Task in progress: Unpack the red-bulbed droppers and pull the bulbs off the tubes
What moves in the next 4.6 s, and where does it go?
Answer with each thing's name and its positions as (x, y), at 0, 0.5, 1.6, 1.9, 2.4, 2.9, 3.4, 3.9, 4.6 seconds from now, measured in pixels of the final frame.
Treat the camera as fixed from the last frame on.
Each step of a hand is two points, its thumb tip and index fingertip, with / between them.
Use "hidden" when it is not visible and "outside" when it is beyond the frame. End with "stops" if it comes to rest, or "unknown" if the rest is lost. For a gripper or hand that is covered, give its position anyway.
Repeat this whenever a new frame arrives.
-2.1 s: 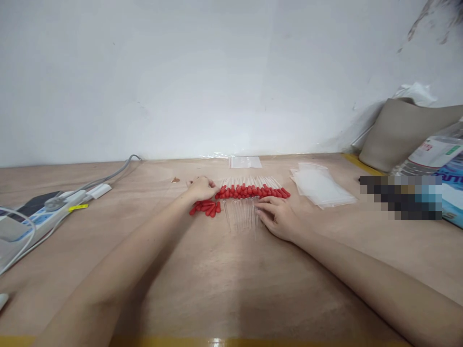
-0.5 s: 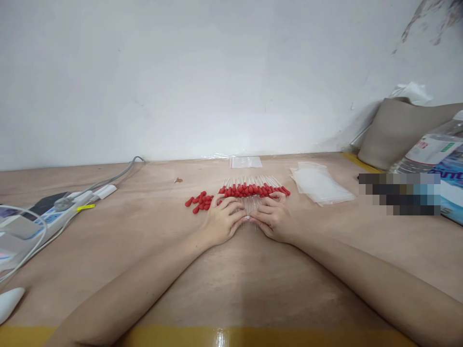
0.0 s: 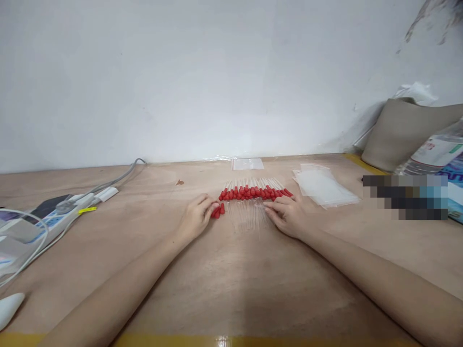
red rubber bulb: (215, 205) (196, 197) hidden hidden hidden hidden hidden hidden hidden
red rubber bulb: hidden (221, 197) (221, 202) (238, 218) (245, 218) (247, 226) (245, 227) (189, 190) hidden
clear dropper tube: hidden (225, 186) (234, 200) (257, 224) (259, 221) (257, 226) (256, 227) (275, 201) hidden
left hand: (214, 204)/(218, 204) (199, 196)/(196, 190) (225, 197)/(222, 200) (234, 219)/(231, 220) (245, 223)/(245, 215) (247, 224)/(248, 222) (243, 227)/(244, 226) (192, 192)/(194, 187) (204, 193)/(203, 193)
right hand: (271, 207)/(266, 206) (274, 209)/(272, 208) (267, 212)/(264, 193) (261, 234)/(252, 209) (256, 222)/(249, 216) (257, 226)/(250, 226) (258, 231)/(252, 231) (280, 206)/(272, 202) (264, 225)/(263, 209)

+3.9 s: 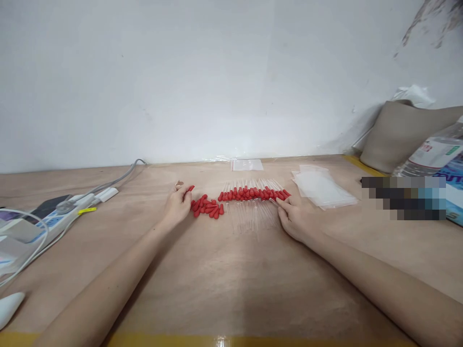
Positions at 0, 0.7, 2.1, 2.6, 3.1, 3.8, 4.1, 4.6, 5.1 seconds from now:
red rubber bulb: (221, 197) (221, 197) (239, 215) (244, 222) (245, 227) (188, 190) (196, 198) hidden hidden
clear dropper tube: hidden (225, 188) (253, 212) (257, 221) (257, 227) (281, 204) (275, 204) hidden hidden
red rubber bulb: hidden hidden hidden hidden hidden (223, 197) (223, 197) (222, 196) (230, 210)
clear dropper tube: hidden hidden hidden hidden hidden hidden (227, 187) (226, 187) (248, 209)
left hand: (192, 192)/(195, 188) (204, 193)/(203, 194) (234, 222)/(236, 221) (248, 225)/(250, 216) (248, 229)/(245, 230) (189, 192)/(190, 187) (199, 197)/(196, 195) (230, 199)/(221, 198) (228, 212)/(225, 210)
right hand: (279, 207)/(272, 203) (263, 225)/(263, 210) (257, 227)/(249, 210) (257, 223)/(250, 219) (257, 231)/(253, 231) (286, 208)/(282, 205) (284, 210)/(279, 207) (274, 209)/(270, 208) (266, 215)/(267, 192)

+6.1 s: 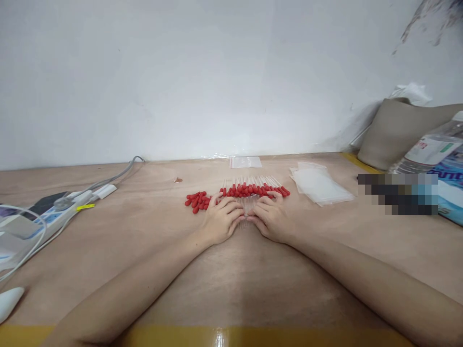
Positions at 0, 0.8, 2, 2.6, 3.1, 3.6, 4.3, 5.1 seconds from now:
red rubber bulb: (241, 218) (239, 226) (195, 194) hidden hidden hidden hidden hidden
clear dropper tube: (251, 218) (251, 226) (265, 199) hidden hidden hidden hidden hidden
red rubber bulb: hidden hidden (221, 193) (219, 193) (220, 194) (225, 202) (241, 219) (221, 215)
clear dropper tube: hidden hidden hidden (224, 184) (225, 186) (243, 202) (252, 219) (252, 216)
left hand: (243, 216)/(245, 215) (241, 226)/(240, 226) (203, 194)/(202, 188) (220, 192)/(217, 195) (224, 191)/(219, 195) (229, 203)/(225, 202) (243, 218)/(244, 215) (224, 215)/(224, 218)
right hand: (250, 216)/(254, 219) (253, 226)/(258, 229) (269, 204)/(266, 202) (258, 217)/(250, 208) (258, 217)/(250, 209) (258, 214)/(256, 190) (248, 220)/(242, 217) (260, 215)/(255, 215)

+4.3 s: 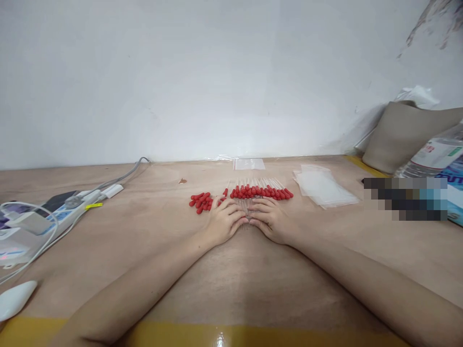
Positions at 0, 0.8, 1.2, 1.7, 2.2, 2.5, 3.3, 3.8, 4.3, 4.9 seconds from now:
red rubber bulb: (244, 220) (224, 216) (193, 180) (188, 182) hidden hidden hidden hidden hidden hidden
clear dropper tube: (255, 221) (255, 218) (265, 203) (272, 200) hidden hidden hidden hidden hidden hidden
red rubber bulb: (225, 193) (225, 193) (225, 193) (225, 193) (224, 193) (220, 182) (237, 220) (212, 209) (192, 191) hidden
clear dropper tube: hidden hidden (229, 184) (229, 184) (228, 185) (226, 172) (250, 221) (268, 206) (268, 200) hidden
left hand: (246, 219)/(247, 217) (228, 215)/(227, 219) (208, 199)/(211, 201) (211, 197)/(211, 192) (227, 192)/(220, 193) (223, 183)/(218, 187) (241, 220)/(242, 214) (219, 210)/(221, 211) (195, 193)/(196, 187) (215, 197)/(214, 196)
right hand: (251, 221)/(245, 218) (263, 217)/(258, 216) (271, 206)/(265, 204) (281, 207)/(275, 202) (275, 206)/(270, 209) (275, 202)/(271, 201) (251, 220)/(248, 219) (269, 209)/(267, 211) (273, 206)/(269, 204) (261, 213)/(261, 206)

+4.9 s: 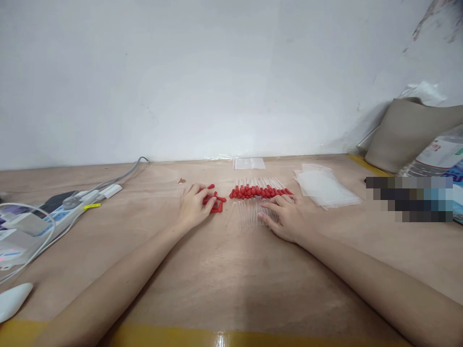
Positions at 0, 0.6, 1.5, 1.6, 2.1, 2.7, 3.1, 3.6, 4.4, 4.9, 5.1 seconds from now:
red rubber bulb: (232, 195) (231, 193) (237, 215) (238, 215) (241, 224) (238, 228) (236, 232) (191, 195) hidden hidden hidden
clear dropper tube: (236, 184) (234, 183) (253, 216) (254, 216) (252, 224) (250, 226) (248, 229) (259, 201) hidden hidden hidden
left hand: (215, 197)/(213, 196) (229, 189)/(225, 195) (231, 219)/(229, 221) (232, 219)/(232, 219) (243, 223)/(242, 223) (239, 227)/(236, 227) (238, 230)/(234, 229) (192, 198)/(196, 193) (219, 197)/(217, 199) (235, 187)/(233, 193) (230, 183)/(229, 190)
right hand: (261, 214)/(261, 206) (268, 205)/(268, 210) (252, 219)/(248, 209) (252, 218)/(248, 213) (252, 224)/(250, 224) (255, 229)/(251, 228) (255, 231)/(250, 228) (266, 209)/(259, 206) (257, 221)/(258, 211) stops

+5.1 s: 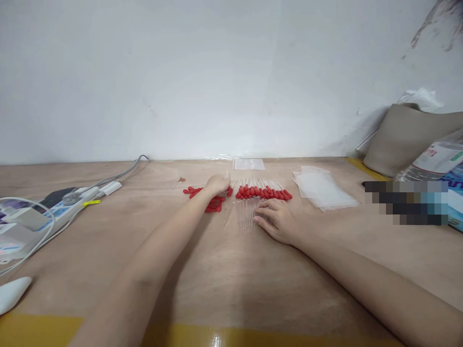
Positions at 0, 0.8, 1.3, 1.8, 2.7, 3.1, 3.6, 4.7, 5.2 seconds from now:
red rubber bulb: (226, 191) (235, 216) (238, 221) (238, 227) (201, 190) hidden hidden hidden hidden
clear dropper tube: (229, 179) (249, 217) (249, 221) (248, 226) (256, 200) hidden hidden hidden hidden
red-bulbed dropper: (231, 190) (231, 190) (231, 190) (231, 190) (231, 190) (231, 190) (225, 180) (244, 220) (245, 226)
left hand: (230, 182)/(228, 190) (238, 219)/(237, 217) (241, 222)/(243, 220) (239, 226)/(237, 225) (203, 191)/(206, 188) (215, 190)/(213, 189) (225, 185)/(221, 189) (242, 222)/(245, 219) (241, 226)/(238, 226)
right hand: (257, 219)/(255, 215) (253, 220)/(248, 212) (249, 225)/(244, 219) (250, 226)/(248, 227) (264, 208)/(257, 202) (259, 212)/(256, 208) (257, 213)/(256, 204) (249, 224)/(246, 222) (250, 228)/(248, 229)

